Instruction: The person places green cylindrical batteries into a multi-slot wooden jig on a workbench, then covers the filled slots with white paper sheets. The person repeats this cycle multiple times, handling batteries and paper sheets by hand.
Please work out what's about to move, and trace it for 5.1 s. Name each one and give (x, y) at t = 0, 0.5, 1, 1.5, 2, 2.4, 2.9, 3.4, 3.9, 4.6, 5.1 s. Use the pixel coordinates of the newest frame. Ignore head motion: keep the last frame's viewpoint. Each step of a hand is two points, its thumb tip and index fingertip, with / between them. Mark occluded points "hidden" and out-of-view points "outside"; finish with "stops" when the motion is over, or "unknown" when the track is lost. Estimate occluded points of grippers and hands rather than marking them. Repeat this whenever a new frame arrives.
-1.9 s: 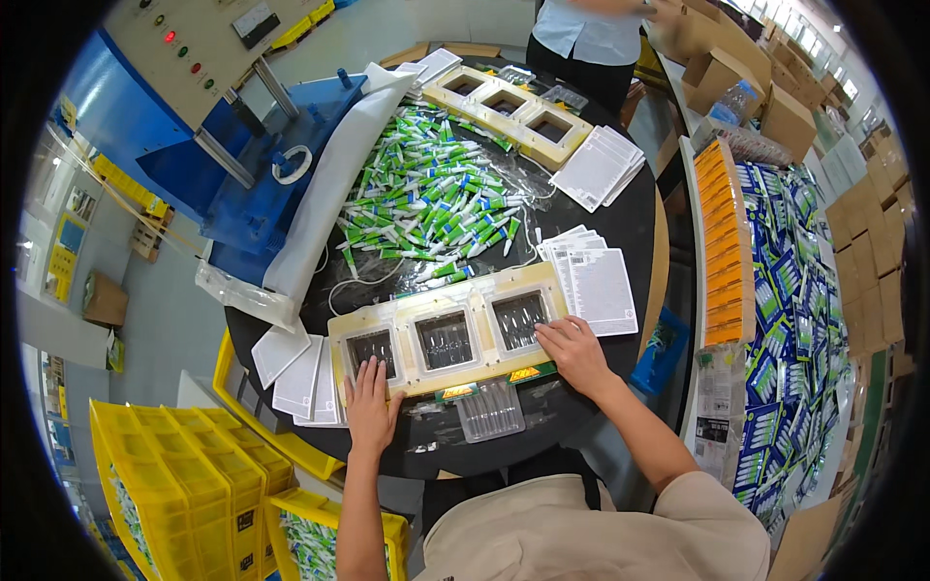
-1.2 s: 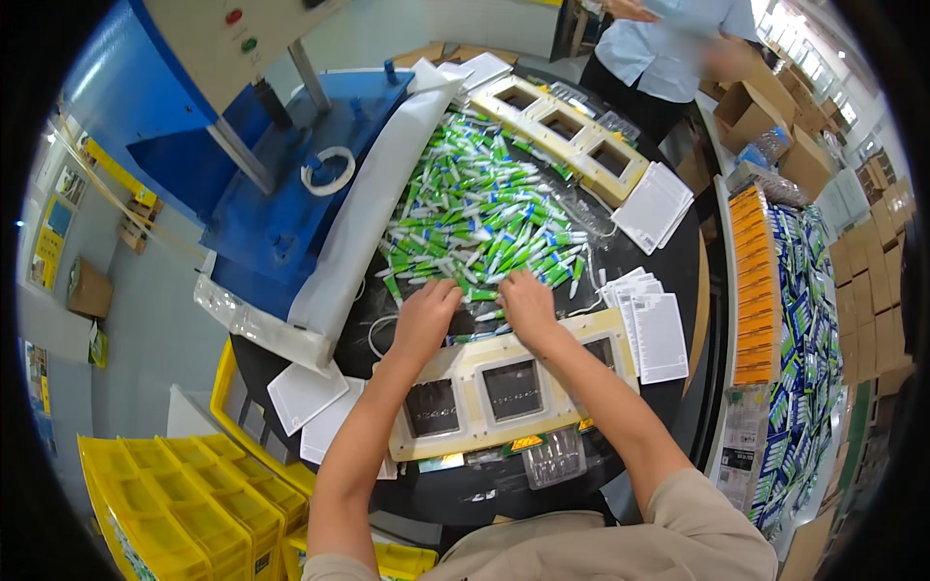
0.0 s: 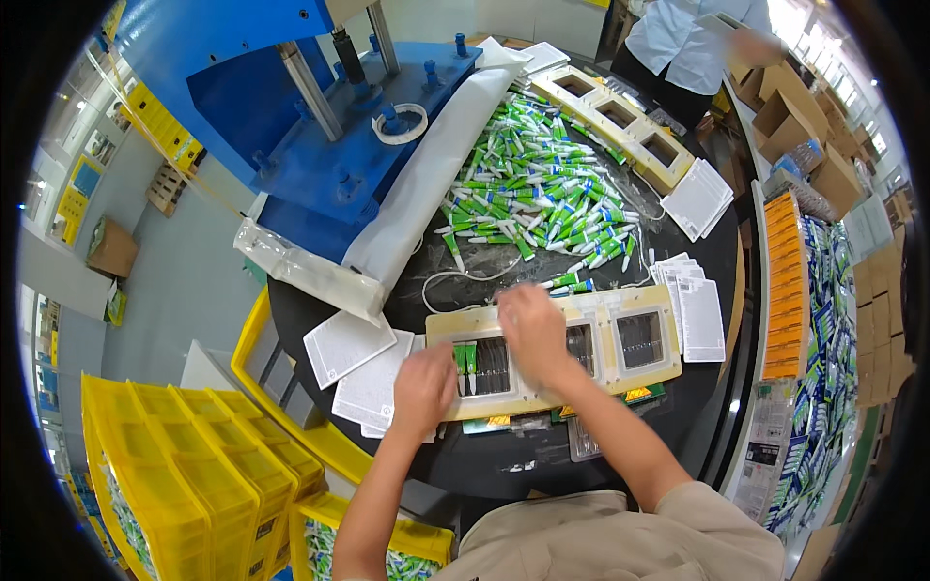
green and white tube: (453, 250) (448, 264) (482, 357) stops
green and white tube: hidden (532, 258) (509, 367) (501, 354) (491, 359) stops
green and white tube: hidden hidden hidden hidden hidden hidden (549, 263) (512, 358) stops
green and white tube: hidden hidden hidden hidden hidden hidden (459, 277) (486, 370) (486, 372) (480, 381) (449, 384)
left hand: (451, 362)/(449, 347) (449, 283)/(440, 269) (488, 380)/(483, 367) (486, 393)/(482, 371) (487, 394)/(483, 371) (460, 293)/(458, 275) (449, 300)/(446, 294) (470, 388)/(465, 376) (473, 390)/(468, 370) (465, 395)/(466, 379) (444, 401)/(439, 391)
right hand: (499, 310)/(501, 301) (534, 276)/(540, 275) (520, 383)/(509, 366) (514, 379)/(503, 360) (504, 382)/(494, 363) (509, 239)/(512, 236) (553, 272)/(554, 261) (524, 384)/(518, 368) (526, 379)/(521, 362) (520, 382)/(512, 362) (515, 395)/(511, 382)

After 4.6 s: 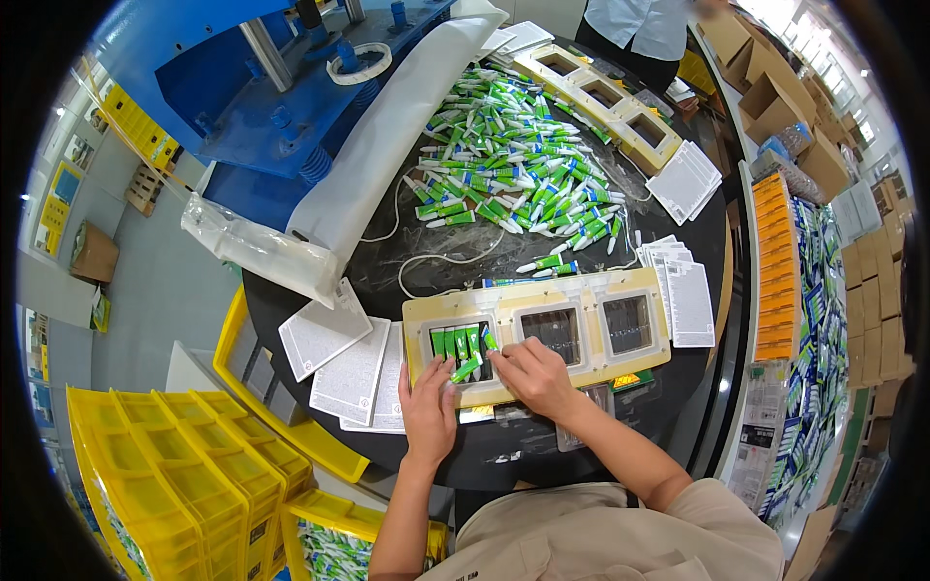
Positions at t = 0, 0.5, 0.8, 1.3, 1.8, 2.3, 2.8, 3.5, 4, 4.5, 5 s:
green and white tube: (464, 372) (431, 376) (425, 383) (480, 388) (531, 339) stops
green and white tube: hidden hidden hidden (541, 263) (570, 299) (540, 331) stops
green and white tube: hidden hidden hidden hidden hidden hidden hidden hidden (514, 231) (568, 327) (556, 326)
green and white tube: hidden hidden hidden hidden hidden hidden hidden (559, 252) (601, 281) (598, 328) (566, 328)
left hand: (449, 385)/(449, 369) (427, 393)/(422, 383) (424, 398)/(418, 392) (473, 402)/(464, 393) (535, 361)/(529, 353) (532, 361)/(522, 349) (512, 277)/(507, 270) (483, 288)/(487, 280) (497, 258)/(504, 245) (553, 364)/(558, 350) (552, 373)/(544, 354)
right hand: (506, 371)/(496, 350) (501, 384)/(497, 371) (494, 384)/(489, 369) (530, 298)/(526, 288) (576, 314)/(572, 300) (545, 363)/(536, 347) (554, 272)/(548, 265) (559, 264)/(565, 258) (599, 279)/(587, 274) (600, 351)/(596, 333) (571, 362)/(563, 343)

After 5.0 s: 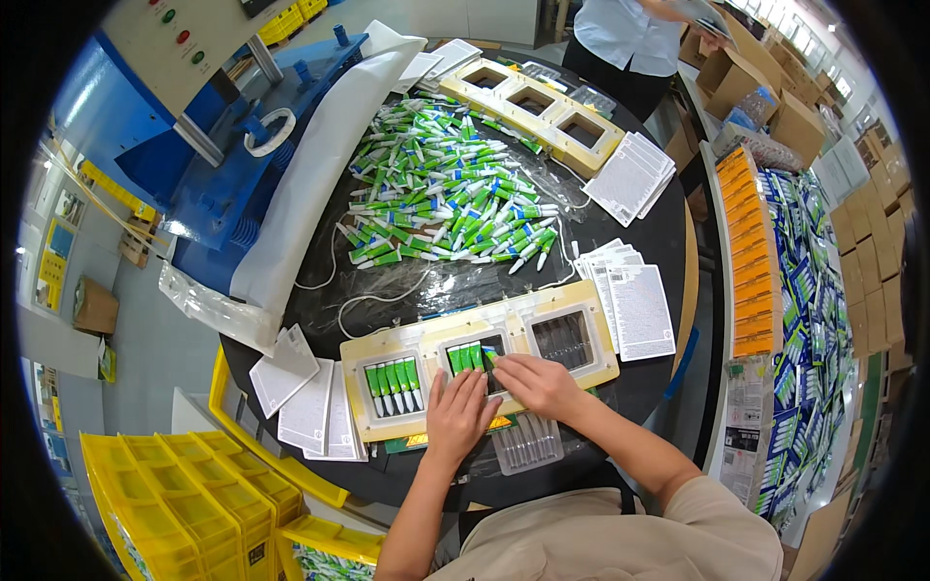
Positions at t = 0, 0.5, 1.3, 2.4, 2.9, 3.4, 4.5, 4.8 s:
green and white tube: hidden hidden hidden hidden (516, 250) (510, 253) (541, 332) (541, 335)
green and white tube: hidden hidden hidden hidden (552, 235) (558, 256) (568, 328) (553, 332)
left hand: (496, 398)/(483, 380) (487, 400)/(483, 381) (500, 400)/(491, 372) (491, 384)/(487, 353) (511, 274)/(501, 269) (506, 273)/(500, 260) (562, 382)/(550, 355) (555, 378)/(548, 355)
right hand: (511, 386)/(499, 369) (495, 387)/(498, 365) (524, 364)/(515, 348) (532, 307)/(533, 301) (558, 267)/(556, 261) (560, 276)/(559, 263) (582, 357)/(575, 343) (567, 362)/(559, 349)

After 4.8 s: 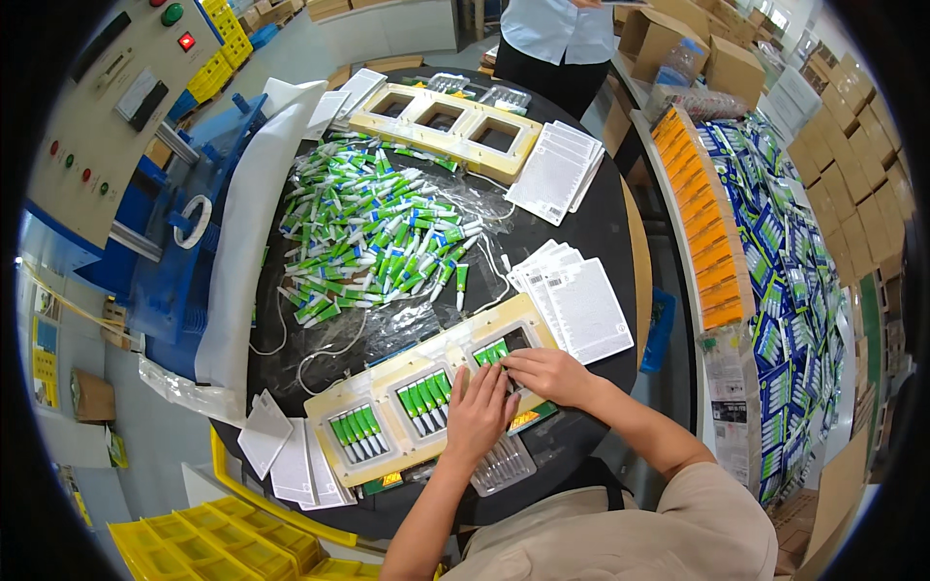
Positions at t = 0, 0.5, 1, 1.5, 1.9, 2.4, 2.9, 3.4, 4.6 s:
green and white tube: (461, 282) (475, 286) (512, 347) (512, 345) (525, 352) (514, 348) stops
green and white tube: hidden hidden hidden (436, 262) (558, 320) (527, 341) (520, 346) stops
left hand: (513, 395)/(501, 374) (525, 401)/(514, 365) (521, 400)/(511, 366) (531, 379)/(536, 359) (541, 388)/(549, 367) (537, 386)/(527, 364) (520, 398)/(506, 367) (526, 403)/(502, 357) (536, 397)/(521, 350)
right hand: (521, 377)/(510, 366) (488, 292)/(485, 286) (524, 366)/(523, 351) (453, 281)/(450, 276) (555, 324)/(550, 310) (537, 362)/(534, 346) (526, 368)/(526, 345) (523, 379)/(516, 351) (613, 351)/(601, 319)

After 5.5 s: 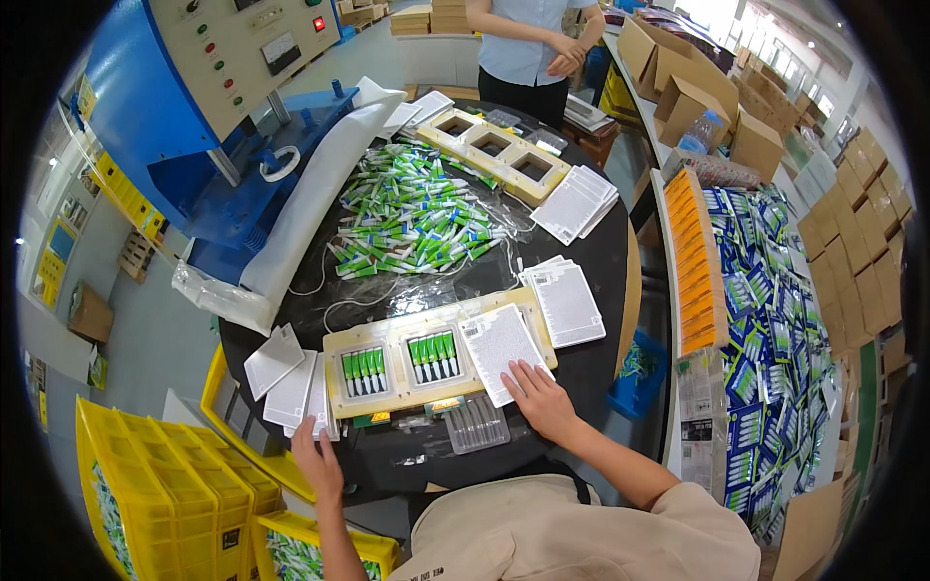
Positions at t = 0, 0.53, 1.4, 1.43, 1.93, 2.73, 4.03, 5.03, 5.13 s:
white paper card: (568, 304) (568, 304) (527, 321) (496, 334) (444, 361) stops
white paper card: (273, 362) (273, 362) (283, 366) (283, 366) (278, 372) (366, 374) (281, 334) stops
left hand: (324, 433)/(313, 418) (275, 401)/(258, 374) (268, 404)/(278, 376) (266, 405)/(278, 377) (267, 412)/(267, 384) (396, 429)/(390, 387) (441, 386)/(440, 351) (330, 505)/(350, 497) (335, 505)/(357, 498)
right hand: (520, 395)/(507, 370) (529, 390)/(513, 364) (546, 359)/(529, 336) (520, 372)/(502, 349) (445, 403)/(433, 376) (488, 365)/(493, 329) (483, 336)/(498, 301) (552, 449)/(546, 449) (518, 481)/(512, 483)

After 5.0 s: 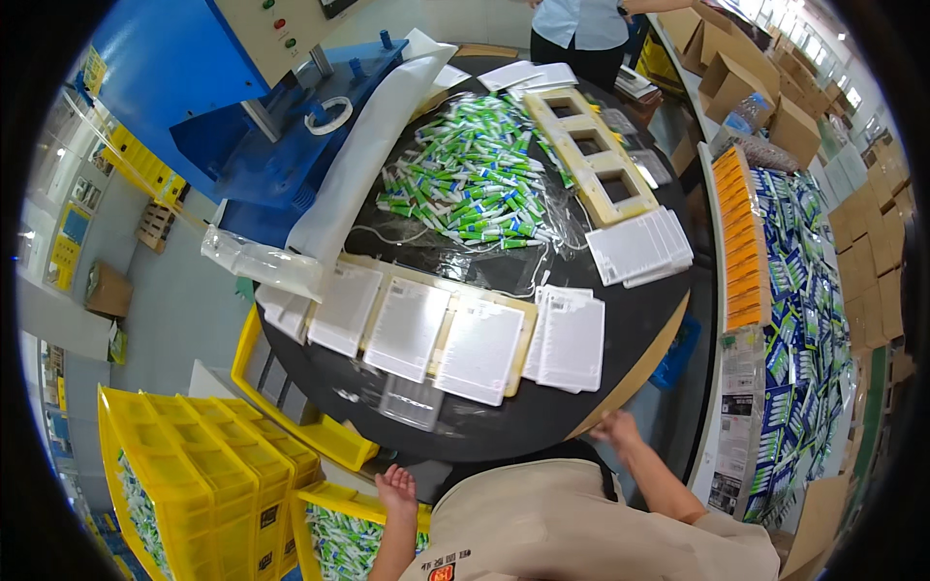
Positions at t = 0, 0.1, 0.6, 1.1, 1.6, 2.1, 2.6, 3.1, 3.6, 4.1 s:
clear plastic blister tray stack: (650, 168) (650, 168) (650, 168) (650, 168) (478, 409) (502, 393) (523, 405) (504, 409) (486, 409) (472, 416)
clear plastic blister tray: hidden hidden (578, 367) (578, 367) (578, 367) (578, 367) (570, 368) (580, 367) (514, 313) (516, 311)
left hand: (372, 473)/(392, 464) (377, 473)/(399, 464) (391, 444)/(410, 430) (303, 384)/(319, 373) (435, 409)/(420, 396) (493, 431)/(488, 422) (482, 433)/(475, 437) (479, 436)/(477, 433) (486, 433)/(485, 424) (491, 431)/(455, 401)
right hand: (599, 415)/(593, 414) (568, 447)/(561, 448) (610, 369)/(600, 364) (574, 375)/(572, 363) (498, 429)/(498, 420) (505, 427)/(499, 422) (580, 395)/(577, 384) (593, 400)/(594, 394) (525, 352)/(523, 340) (511, 424)/(511, 422)

